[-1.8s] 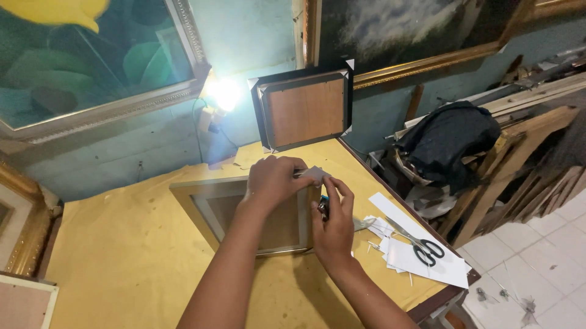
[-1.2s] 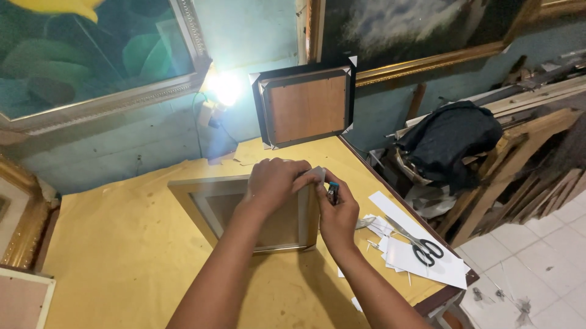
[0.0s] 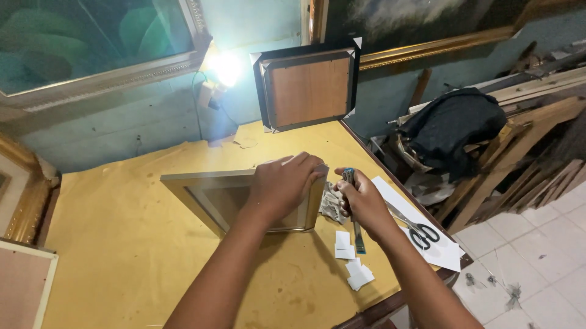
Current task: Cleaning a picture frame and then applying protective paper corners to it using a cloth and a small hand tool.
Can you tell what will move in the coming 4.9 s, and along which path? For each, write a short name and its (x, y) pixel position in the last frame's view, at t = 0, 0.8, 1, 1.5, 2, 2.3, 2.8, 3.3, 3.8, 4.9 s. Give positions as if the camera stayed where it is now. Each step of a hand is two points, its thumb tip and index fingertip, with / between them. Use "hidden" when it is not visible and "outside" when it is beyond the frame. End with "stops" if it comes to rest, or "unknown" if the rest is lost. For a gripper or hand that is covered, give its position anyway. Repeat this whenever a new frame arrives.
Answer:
gold picture frame: (245, 201) (245, 258) (247, 263) (249, 266) (247, 263) (244, 261) (237, 211) (247, 190) (245, 185) (252, 178)
blue and metal stapler: (353, 201) (337, 243) (338, 255) (338, 264) (334, 265) (352, 251) (347, 198) (341, 170) (339, 154) (329, 154)
white paper corner piece: (321, 170) (332, 268) (333, 282) (335, 285) (332, 286) (329, 285) (318, 192) (317, 165) (313, 163) (305, 154)
left hand: (318, 172)/(316, 170) (325, 260)/(326, 254) (326, 272)/(330, 267) (327, 276)/(330, 268) (324, 279)/(327, 270) (322, 277)/(323, 271) (316, 197)/(304, 189) (312, 167)/(305, 166) (310, 160)/(305, 163) (313, 151)/(308, 150)
right hand: (341, 186)/(337, 174) (339, 274)/(328, 233) (340, 285)/(330, 246) (342, 282)/(334, 253) (338, 284)/(330, 259) (339, 280)/(331, 245) (328, 201)/(326, 181) (321, 172)/(321, 158) (321, 159)/(321, 157) (316, 150)/(312, 138)

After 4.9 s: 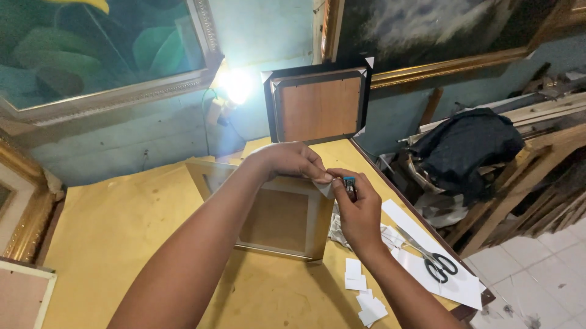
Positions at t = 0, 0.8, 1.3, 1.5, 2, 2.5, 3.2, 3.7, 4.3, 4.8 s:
gold picture frame: (266, 208) (261, 213) (256, 218) (254, 223) (240, 242) (232, 269) (235, 273) (234, 275) (235, 255) (285, 231)
blue and metal stapler: (350, 187) (343, 187) (347, 200) (351, 206) (343, 226) (327, 271) (322, 282) (321, 287) (342, 268) (389, 222)
white paper corner piece: (323, 185) (330, 181) (330, 193) (329, 202) (322, 248) (318, 291) (321, 297) (319, 302) (315, 258) (369, 210)
left hand: (331, 182)/(325, 179) (329, 183)/(329, 174) (321, 196)/(323, 188) (321, 204)/(324, 193) (314, 252)/(319, 236) (308, 296)/(317, 275) (311, 302)/(319, 283) (309, 305)/(315, 284) (302, 267)/(287, 247) (250, 222)/(184, 206)
right hand: (336, 182)/(331, 169) (326, 185)/(329, 178) (326, 198)/(330, 189) (326, 212)/(334, 193) (334, 238)/(333, 226) (321, 301)/(312, 263) (320, 303)/(310, 274) (317, 304)/(310, 280) (320, 262)/(316, 250) (375, 215)/(369, 207)

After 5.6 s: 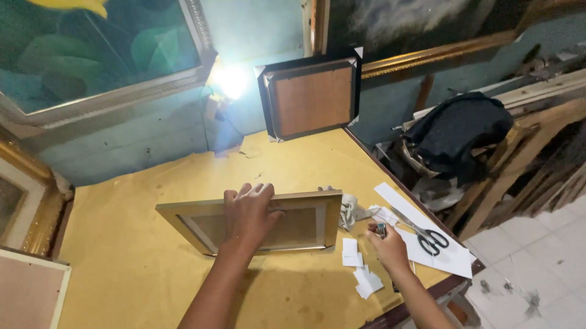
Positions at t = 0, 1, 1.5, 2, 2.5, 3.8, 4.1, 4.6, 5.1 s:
gold picture frame: (256, 222) (254, 224) (262, 218) (273, 216) (275, 213) (241, 232) (242, 230) (247, 236) (251, 255)
blue and metal stapler: (381, 231) (360, 234) (364, 209) (359, 206) (359, 206) (340, 215) (348, 213) (367, 248) (359, 232)
white paper corner piece: (328, 249) (327, 245) (338, 240) hidden hidden hidden hidden hidden hidden
white paper corner piece: (350, 247) (347, 242) (335, 200) (331, 199) (331, 197) (326, 201) (332, 207) (337, 220) (344, 258)
left hand: (280, 214)/(268, 204) (281, 217)/(272, 202) (325, 216)/(323, 192) (339, 209)/(332, 193) (339, 205)/(331, 193) (323, 206)/(319, 200) (328, 211)/(335, 201) (335, 223)/(335, 215) (335, 250)/(339, 250)
right hand: (366, 234)/(368, 227) (354, 240)/(356, 235) (346, 209)/(349, 204) (344, 204)/(346, 203) (343, 203)/(344, 204) (328, 214)/(337, 197) (330, 213)/(336, 207) (353, 214)/(346, 224) (355, 249)/(348, 225)

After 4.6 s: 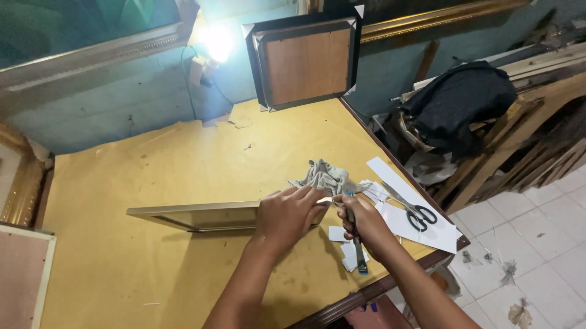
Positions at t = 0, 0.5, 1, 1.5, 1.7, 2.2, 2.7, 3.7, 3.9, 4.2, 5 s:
gold picture frame: (229, 218) (232, 238) (234, 245) (235, 244) (233, 243) (234, 246) (222, 226) (228, 204) (230, 202) stops
blue and metal stapler: (354, 230) (347, 215) (338, 240) (333, 243) (332, 243) (334, 247) (348, 219) (343, 191) (343, 194) (336, 195) (327, 183)
white paper corner piece: (325, 201) (330, 241) (330, 258) (330, 257) (329, 256) (330, 261) (312, 223) (316, 186) (315, 182) stops
left hand: (322, 205)/(323, 197) (321, 234)/(325, 233) (323, 250)/(326, 249) (321, 249)/(324, 246) (322, 255)/(324, 246) (325, 263)/(323, 250) (316, 229)/(311, 214) (309, 186)/(306, 184) (308, 184)/(304, 181) (312, 182)/(309, 176) (307, 180)/(300, 163)
right hand: (342, 196)/(335, 205) (342, 232)/(337, 206) (340, 262)/(327, 231) (340, 257)/(330, 234) (339, 256)/(330, 238) (337, 260)/(329, 241) (330, 228)/(326, 206) (319, 180)/(323, 171) (322, 178)/(325, 171) (317, 174)/(326, 168) (315, 186)/(314, 172)

